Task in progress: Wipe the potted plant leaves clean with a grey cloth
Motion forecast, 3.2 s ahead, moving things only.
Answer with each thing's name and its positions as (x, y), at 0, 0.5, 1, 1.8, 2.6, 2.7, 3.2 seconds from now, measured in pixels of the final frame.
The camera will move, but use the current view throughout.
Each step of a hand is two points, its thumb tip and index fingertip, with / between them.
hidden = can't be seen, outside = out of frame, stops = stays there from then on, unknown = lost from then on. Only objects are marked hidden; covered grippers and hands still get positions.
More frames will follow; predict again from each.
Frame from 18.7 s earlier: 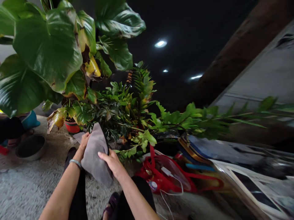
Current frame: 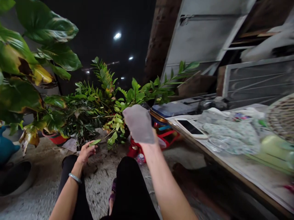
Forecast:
grey cloth: hidden hidden (115, 137) (99, 156) (87, 156) (85, 152) (84, 153)
left hand: (95, 147)/(96, 142) (93, 147)/(94, 142) (93, 147)/(94, 142) (92, 147)/(92, 144) (69, 158)/(75, 152) (70, 161)/(76, 152) (83, 156)/(78, 151)

